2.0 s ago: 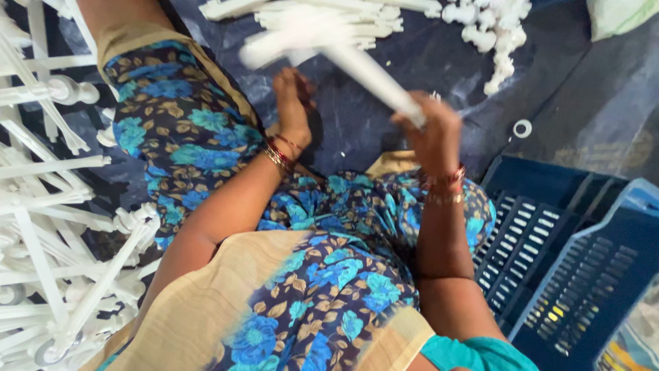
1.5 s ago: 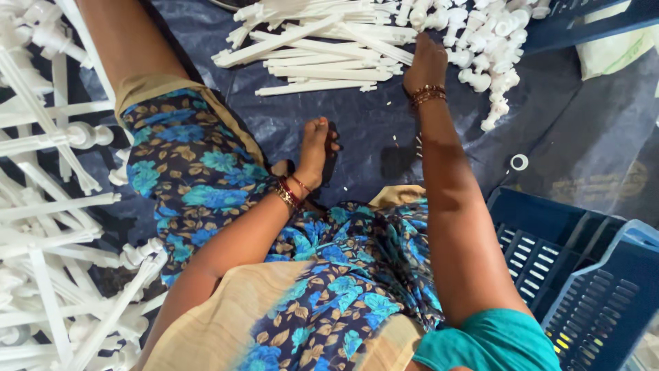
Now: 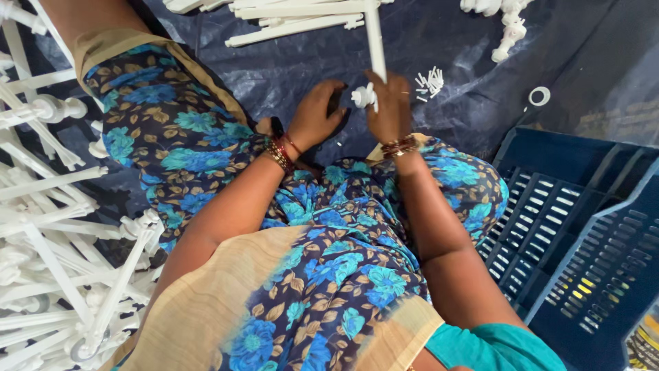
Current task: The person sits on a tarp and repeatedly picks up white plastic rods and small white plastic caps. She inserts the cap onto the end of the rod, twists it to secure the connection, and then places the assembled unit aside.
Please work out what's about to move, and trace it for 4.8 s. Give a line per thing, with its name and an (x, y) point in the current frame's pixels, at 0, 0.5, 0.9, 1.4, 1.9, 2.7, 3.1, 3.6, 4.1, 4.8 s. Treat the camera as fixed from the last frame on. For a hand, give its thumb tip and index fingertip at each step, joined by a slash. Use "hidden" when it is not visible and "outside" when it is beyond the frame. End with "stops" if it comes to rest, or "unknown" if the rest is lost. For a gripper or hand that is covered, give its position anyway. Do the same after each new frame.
white plastic rod: (375, 43) (385, 81) (414, 112) (408, 124) (401, 119) (408, 119) (415, 121) (418, 116) (375, 45) (415, 58)
small white plastic cap: (364, 97) (338, 86) (343, 98) (340, 103) (341, 106) (343, 107) (346, 107) (344, 109) (321, 93) (333, 103)
left hand: (343, 110)/(341, 85) (339, 92)/(338, 79) (351, 107)/(352, 85) (354, 111)/(353, 96) (355, 112)/(354, 99) (355, 112)/(353, 99) (352, 113)/(352, 102) (352, 109)/(354, 96) (312, 73)/(317, 77) (329, 89)/(336, 90)
right hand: (374, 105)/(369, 72) (358, 118)/(378, 80) (380, 116)/(385, 85) (370, 114)/(367, 96) (362, 112)/(362, 97) (361, 111)/(362, 97) (363, 112)/(362, 96) (359, 112)/(358, 98) (430, 105)/(432, 102) (340, 101)/(347, 98)

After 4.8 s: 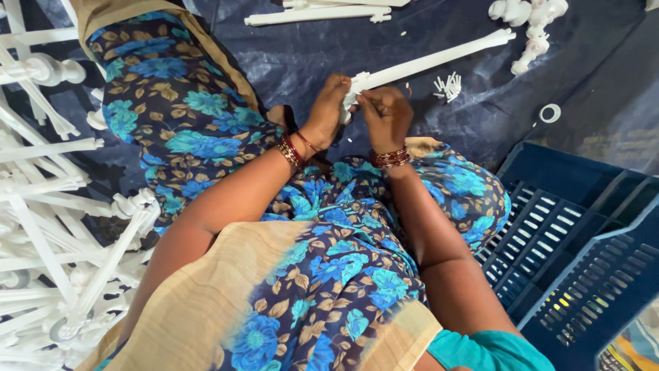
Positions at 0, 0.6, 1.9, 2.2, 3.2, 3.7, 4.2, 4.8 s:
white plastic rod: (435, 60) (435, 70) (410, 135) (406, 122) (219, 181) (98, 220) hidden hidden
bunch of white plastic rods: hidden hidden hidden hidden outside outside (358, 30) (358, 30)
left hand: (347, 83)/(353, 84) (356, 90)/(358, 90) (363, 91)/(362, 93) (363, 86)/(357, 80) (338, 56)/(340, 56) (340, 55)/(342, 56) (344, 56)/(346, 59) (340, 60)/(344, 68)
right hand: (359, 97)/(367, 95) (364, 101)/(366, 102) (361, 111)/(372, 102) (367, 113)/(375, 99) outside outside outside outside

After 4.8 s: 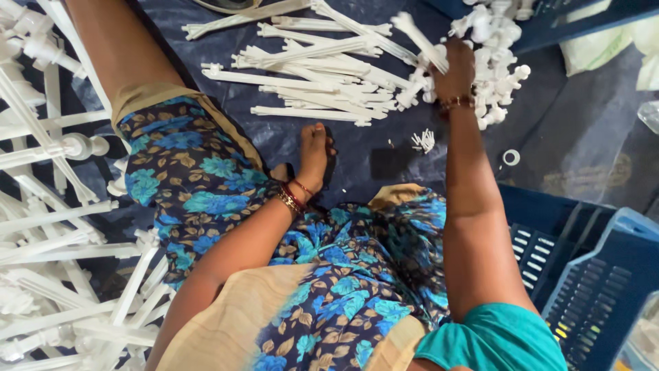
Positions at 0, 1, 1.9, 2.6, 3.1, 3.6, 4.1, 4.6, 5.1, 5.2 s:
white plastic rod: (423, 43) (360, 127) (381, 129) (396, 119) (381, 125) (441, 133) (401, 183) (398, 182) stops
small white plastic cap: hidden (342, 156) (362, 135) (371, 138) (349, 164) (339, 168) (341, 159) (347, 160) stops
left hand: (320, 126)/(323, 132) (338, 144)/(341, 134) (174, 344)/(169, 345) outside (342, 148)/(343, 143) (351, 157)/(350, 151) (353, 158)/(349, 150) (359, 163)/(357, 150) (364, 170)/(363, 151) (364, 170)/(363, 148)
right hand: (433, 63)/(447, 39) (345, 166)/(351, 151) (356, 144)/(371, 128) (364, 145)/(380, 132) (369, 155)/(362, 153) (400, 187)/(429, 137) (397, 176)/(401, 161) (374, 169)/(376, 153) (366, 170)/(369, 156) (367, 169)/(369, 156)

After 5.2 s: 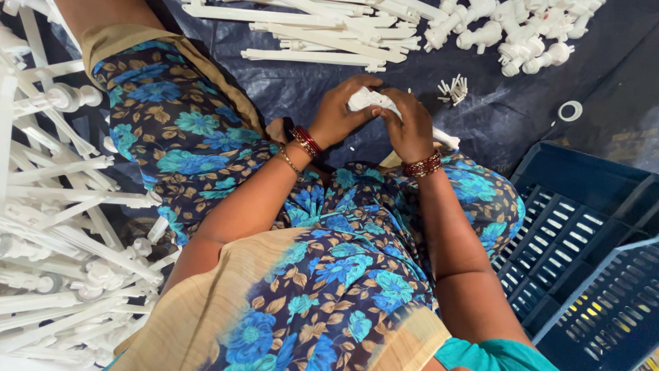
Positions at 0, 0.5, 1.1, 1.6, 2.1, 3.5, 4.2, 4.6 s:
white plastic rod: (415, 122) (423, 114) (428, 114) (430, 110) (442, 106) (445, 49) (444, 61) (432, 85)
left hand: (377, 110)/(377, 83) (377, 108)/(378, 87) (374, 110)/(373, 95) (378, 109)/(374, 94) (377, 104)/(374, 93) (351, 90)/(355, 90) (362, 98)/(363, 96) (364, 94)/(363, 92)
right hand: (382, 109)/(385, 92) (385, 107)/(384, 93) (386, 109)/(384, 96) (387, 107)/(383, 94) (384, 108)/(382, 96) (366, 102)/(367, 98) (372, 104)/(373, 108) (366, 112)/(385, 95)

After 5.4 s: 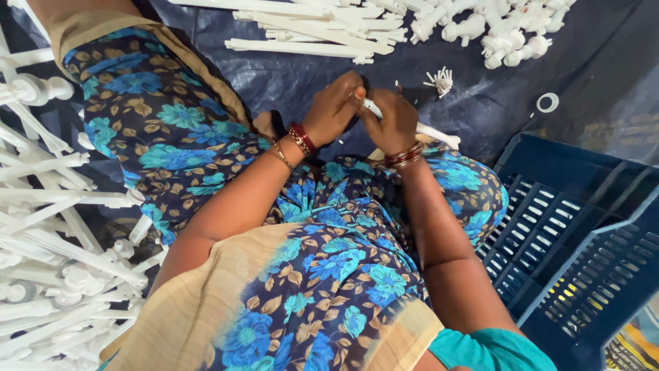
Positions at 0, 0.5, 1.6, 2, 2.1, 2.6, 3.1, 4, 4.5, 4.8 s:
white plastic rod: (412, 125) (259, 97) hidden hidden hidden hidden hidden hidden hidden hidden
small white plastic cap: (227, 81) (113, 70) hidden hidden hidden hidden hidden hidden hidden hidden
white plastic rod: hidden hidden (371, 25) (477, 97) (434, 94) (401, 129) (416, 126) (413, 119) (416, 121) (421, 121)
small white plastic cap: hidden hidden (337, 63) (350, 103) (344, 112) (354, 104) (348, 106) (349, 100) stops
left hand: (361, 92)/(360, 90) (298, 45)/(305, 50) (328, 45)/(325, 24) (347, 72)/(351, 83) (342, 73)/(353, 89) (350, 93)/(354, 86) (353, 93)/(357, 83) (363, 107)/(363, 91) stops
right hand: (360, 110)/(373, 97) (400, 99)/(405, 82) (430, 53)/(446, 42) (488, 96)/(480, 75) (435, 97)/(435, 75) (362, 108)/(369, 91) (378, 105)/(381, 87) (369, 106)/(373, 92) stops

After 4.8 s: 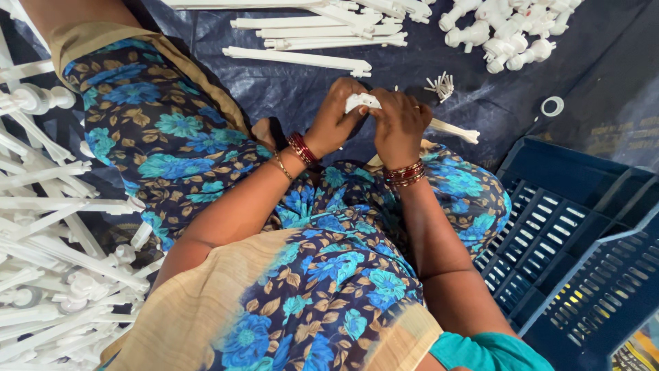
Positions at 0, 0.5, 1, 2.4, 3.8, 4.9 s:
white plastic rod: (424, 121) (429, 114) (410, 49) (421, 80) (404, 132) hidden
small white plastic cap: (355, 102) (353, 102) (332, 92) (344, 99) hidden hidden
left hand: (366, 107)/(364, 93) (364, 103)/(362, 92) (328, 74)/(329, 72) (346, 92)/(349, 93) (350, 89)/(352, 92) (301, 44)/(313, 52)
right hand: (375, 107)/(375, 93) (374, 106)/(379, 89) (432, 93)/(433, 89) (356, 105)/(359, 109) (353, 114)/(364, 101) (417, 4)/outside

